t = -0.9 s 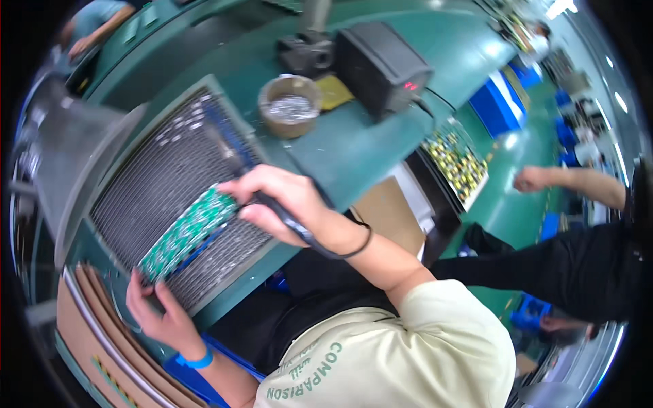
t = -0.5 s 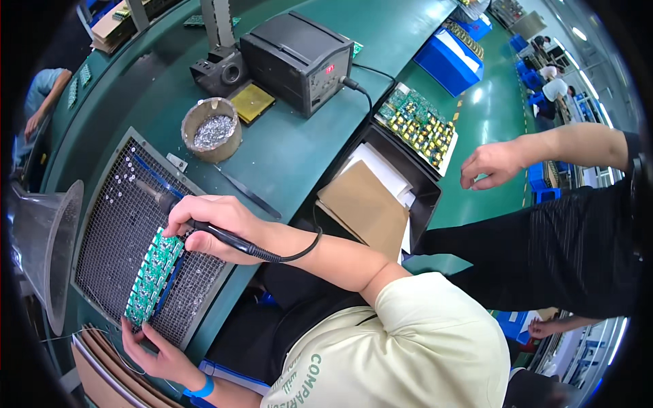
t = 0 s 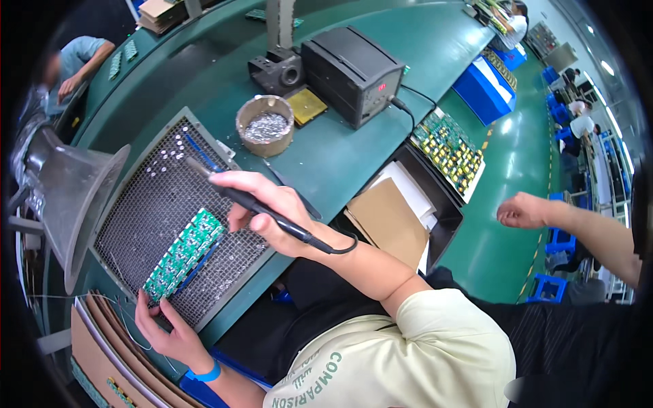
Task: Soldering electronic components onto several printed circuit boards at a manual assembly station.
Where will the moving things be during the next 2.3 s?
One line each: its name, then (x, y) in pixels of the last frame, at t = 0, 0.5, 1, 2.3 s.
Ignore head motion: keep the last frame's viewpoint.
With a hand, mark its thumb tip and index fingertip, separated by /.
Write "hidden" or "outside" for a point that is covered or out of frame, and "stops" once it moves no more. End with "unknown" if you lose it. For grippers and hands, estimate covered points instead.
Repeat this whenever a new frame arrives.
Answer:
black soldering iron: (248, 201) (316, 177) (270, 205) (317, 129)
long green circuit board: (184, 255) (181, 259) (184, 259) (175, 272)
thin solder wire: (122, 321) (122, 321) (122, 321) (148, 358)
left hand: (158, 304)/(141, 293) (162, 305)/(142, 295) (167, 304)/(148, 294) (171, 297)/(151, 289)
right hand: (257, 233)/(219, 184) (331, 182)/(315, 166) (267, 207)/(272, 195) (309, 129)/(307, 119)

